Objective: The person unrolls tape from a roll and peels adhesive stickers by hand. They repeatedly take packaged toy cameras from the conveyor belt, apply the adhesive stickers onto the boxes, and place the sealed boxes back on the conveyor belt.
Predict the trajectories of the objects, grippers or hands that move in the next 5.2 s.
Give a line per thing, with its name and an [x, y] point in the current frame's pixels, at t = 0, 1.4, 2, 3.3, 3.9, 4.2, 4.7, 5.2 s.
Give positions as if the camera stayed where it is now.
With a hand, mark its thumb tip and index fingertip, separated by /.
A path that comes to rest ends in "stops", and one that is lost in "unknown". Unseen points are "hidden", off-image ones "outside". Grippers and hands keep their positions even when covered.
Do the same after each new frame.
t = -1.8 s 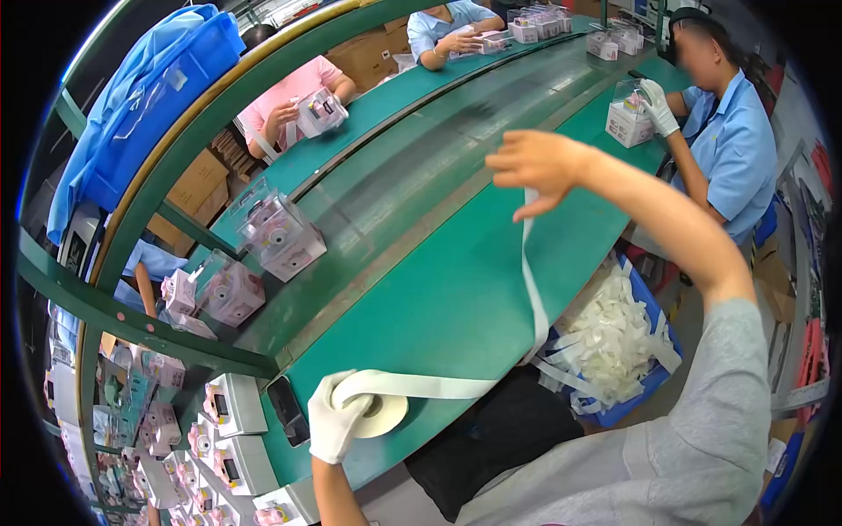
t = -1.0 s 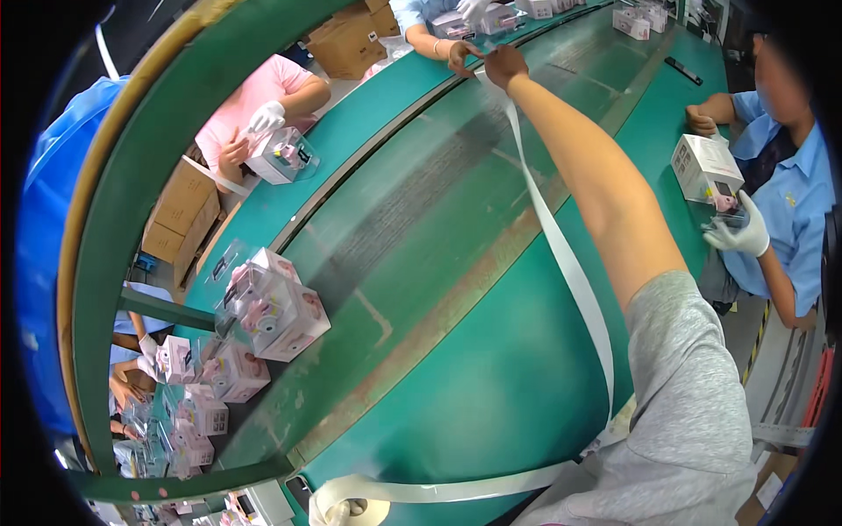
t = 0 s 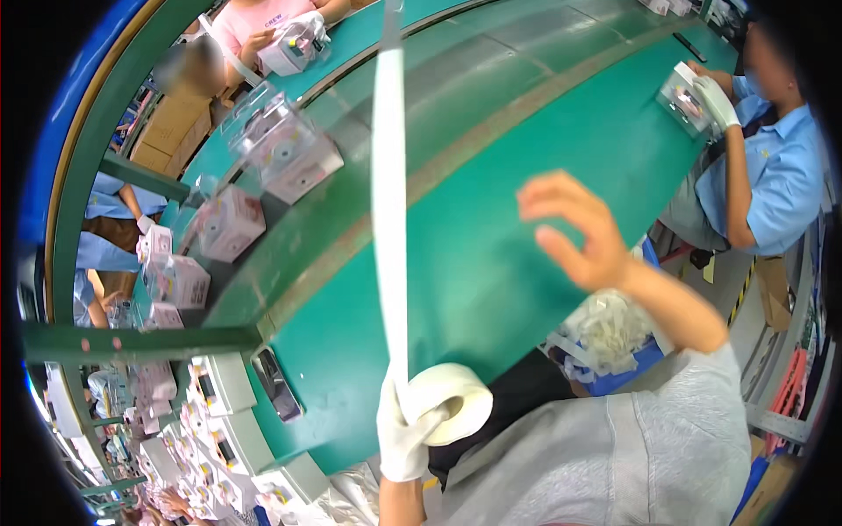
roll of sticker tape: [447, 404] [496, 520] outside outside outside outside outside outside
long white sticker strip: [389, 210] [489, 391] [482, 416] [469, 449] [478, 466] [513, 464] [533, 459] [518, 458]
left hand: [441, 410]/[407, 361] outside/[466, 479] outside/[433, 506] outside outside outside outside outside
right hand: [541, 242]/[525, 214] [511, 520]/[482, 493] outside outside outside [521, 450]/[515, 445] [500, 501]/[484, 494] [501, 478]/[505, 477]

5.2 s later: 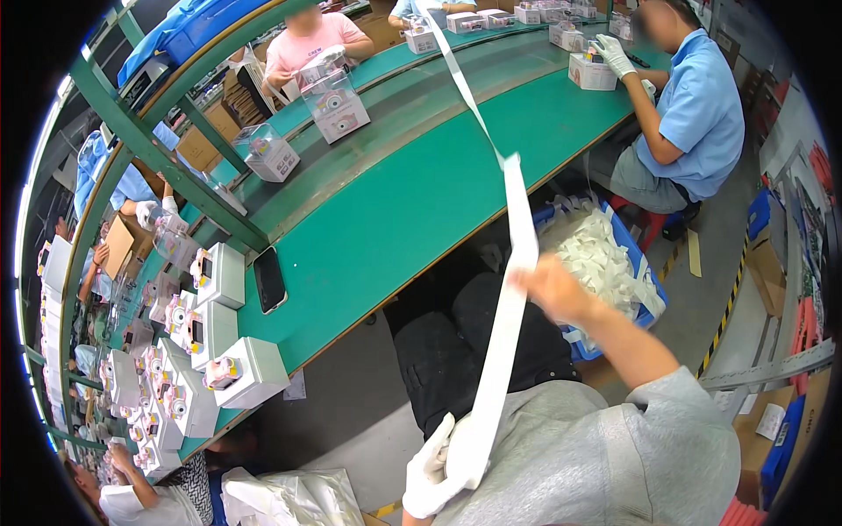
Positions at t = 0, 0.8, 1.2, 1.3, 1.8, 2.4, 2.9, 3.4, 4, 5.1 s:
roll of sticker tape: [466, 454] [442, 452] [432, 449] [440, 441] [434, 422] [429, 419] [407, 424] [406, 444] [390, 457] [359, 456]
long white sticker strip: [521, 237] [536, 233] [532, 199] [536, 205] [474, 205] [409, 226] [425, 206] [497, 208] [472, 225] [366, 252]
left hand: [472, 471]/[445, 419] [439, 465]/[425, 413] [427, 460]/[410, 414] [438, 450]/[421, 401] [441, 434]/[423, 383] [433, 429]/[420, 383] [414, 427]/[405, 390] [405, 457]/[396, 407] [384, 468]/[379, 416] [352, 472]/[345, 421]
right hand: [510, 277]/[514, 295] [545, 185]/[546, 212] [545, 213]/[550, 236] [545, 263]/[559, 278] [457, 370]/[475, 359] [458, 237]/[445, 222] [424, 305]/[437, 293] [405, 377]/[389, 350] [392, 449]/[405, 431] [345, 433]/[330, 399]

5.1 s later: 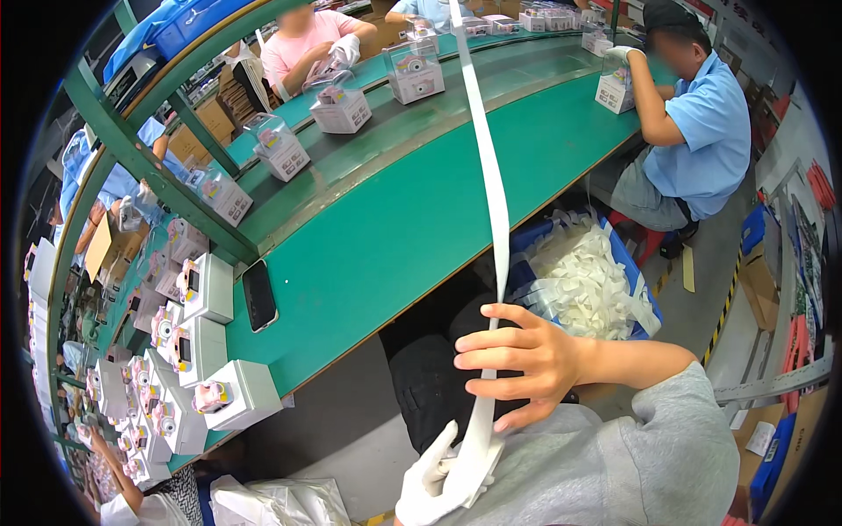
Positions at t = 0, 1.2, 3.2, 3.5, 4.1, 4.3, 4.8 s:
roll of sticker tape: [474, 464] [430, 458] [410, 366] [419, 371] [416, 341] [423, 335] [424, 344]
long white sticker strip: [497, 210] [513, 261] [491, 204] [527, 146] [405, 154] stops
left hand: [473, 484]/[443, 427] [431, 461]/[435, 438] [404, 396]/[418, 401] [393, 386]/[412, 390] [412, 371]/[418, 366] [423, 370]/[427, 366] [415, 357]/[421, 358]
right hand: [496, 428]/[475, 387] [452, 430]/[462, 423] [443, 296]/[443, 296] [536, 89]/[525, 57] [432, 378]/[432, 352] [439, 366]/[438, 346] [434, 358]/[431, 347]

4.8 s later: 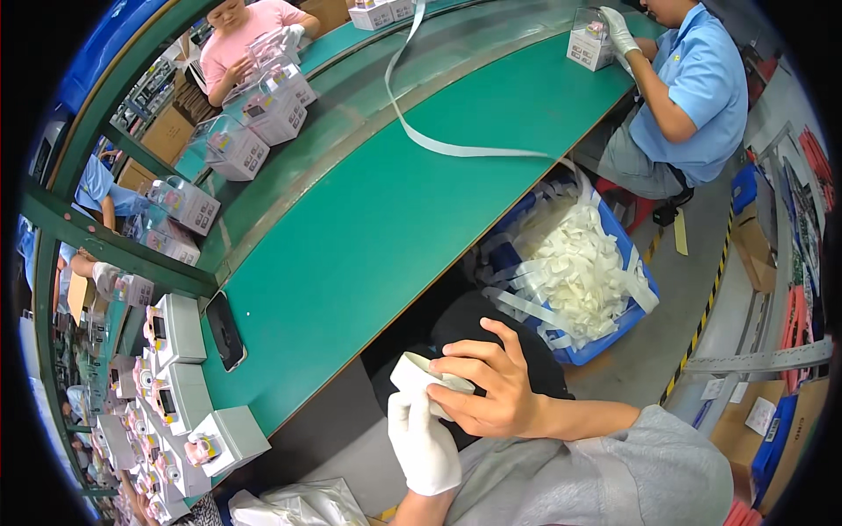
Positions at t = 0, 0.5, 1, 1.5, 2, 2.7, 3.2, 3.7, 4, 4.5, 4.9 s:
roll of sticker tape: [428, 381] [420, 381] [405, 390] [402, 389] [288, 310] [276, 322] hidden hidden hidden hidden hidden
boxed pink toy camera with clear lid: [271, 110] [271, 110] [271, 110] [271, 110] [271, 110] [278, 91] [244, 179] [242, 241] stops
left hand: [420, 394]/[426, 393] [406, 388]/[414, 381] [392, 395]/[404, 372] [370, 396]/[380, 393] [304, 304]/[290, 305] [297, 332]/[265, 296] [247, 238]/[191, 204] [264, 283]/[213, 241] [279, 287]/[210, 244] [272, 278]/[210, 247] [269, 279]/[209, 250]
right hand: [440, 398]/[436, 391] [436, 392]/[424, 391] [416, 399]/[415, 396] [427, 399]/[426, 381] [346, 169]/[366, 89] [286, 104]/[307, 51] [270, 219]/[285, 121] [300, 276]/[291, 266] [284, 280]/[278, 275] [281, 281]/[271, 275] [280, 280]/[271, 275]

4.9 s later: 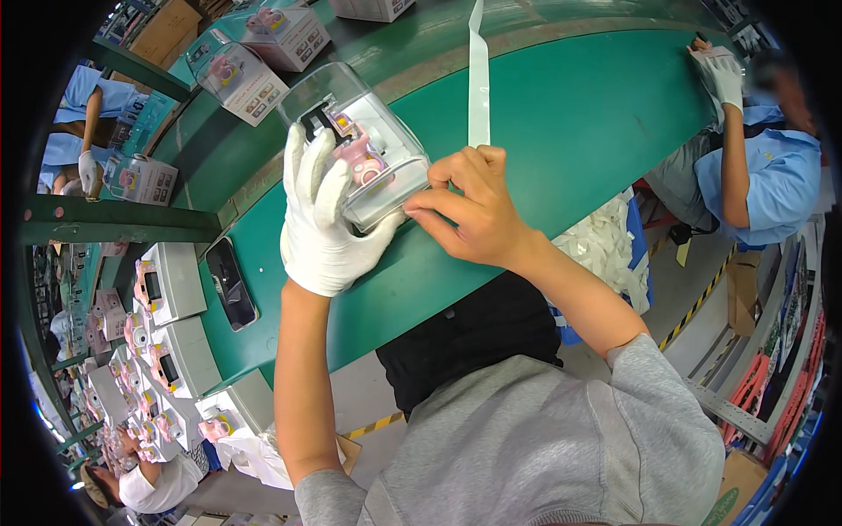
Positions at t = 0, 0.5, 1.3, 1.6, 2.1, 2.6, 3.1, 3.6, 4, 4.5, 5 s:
long white sticker strip: [479, 82] [479, 82] [479, 82] [479, 82] [491, 32] [480, 71] [551, 214] [565, 367] [471, 383] [428, 291] [459, 316]
boxed pink toy camera with clear lid: [355, 146] [350, 153] [352, 150] [351, 142] [617, 81] [604, 41] stops
left hand: [393, 206]/[353, 158] [394, 207]/[334, 174] [389, 195]/[357, 138] [397, 207]/[349, 141] [511, 215]/[494, 170] [455, 279]/[474, 262] [279, 486]/[274, 476] [320, 483]/[314, 492] [471, 385]/[434, 336] [326, 375]/[330, 363] [440, 308]/[438, 291]
right hand: [417, 214]/[416, 208] [411, 216]/[405, 214] [381, 226]/[439, 118] [377, 205]/[461, 98] [626, 84]/[691, 86] [496, 124]/[495, 89] [579, 254]/[585, 249] [701, 248]/[709, 245] [451, 386]/[464, 355] [542, 264]/[547, 258] [498, 296]/[485, 286]

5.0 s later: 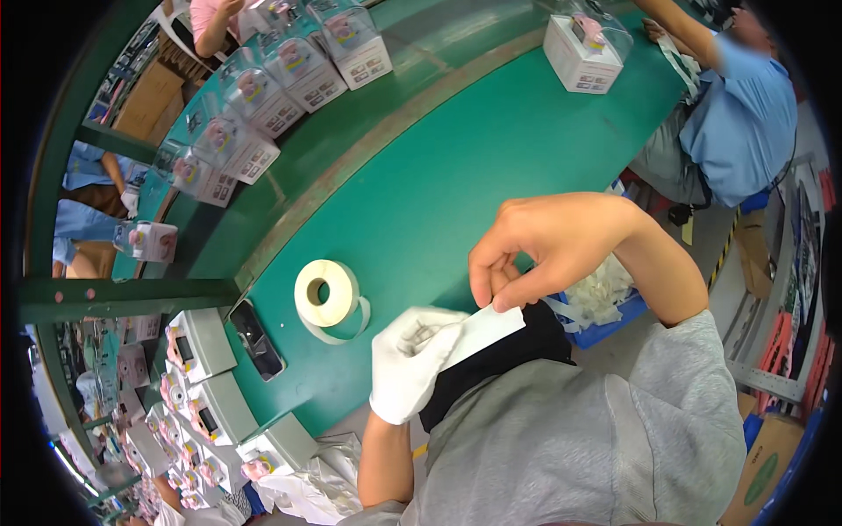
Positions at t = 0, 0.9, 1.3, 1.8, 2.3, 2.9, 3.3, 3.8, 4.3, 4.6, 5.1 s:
long white sticker strip: [480, 331] [469, 275] [462, 265] [473, 246] [470, 226] [479, 225] [478, 202] [490, 161] [499, 167] [497, 167] [492, 186]
left hand: [461, 327]/[459, 312] [471, 306]/[478, 296] [463, 302]/[470, 288] [464, 294]/[474, 277] [454, 294]/[459, 276] [473, 286]/[480, 264] [474, 262]/[477, 247] [469, 239]/[461, 236] [480, 246]/[474, 236] [463, 246]/[462, 255] [490, 259]/[475, 263]
right hand: [507, 313]/[496, 306] [501, 284]/[496, 280] [476, 300]/[468, 275] [492, 284]/[471, 247] [480, 275]/[476, 257] [485, 258]/[488, 254] [480, 234]/[482, 230] [483, 233]/[483, 214] [494, 219]/[498, 222] [497, 226]/[493, 219] [487, 251]/[494, 247]

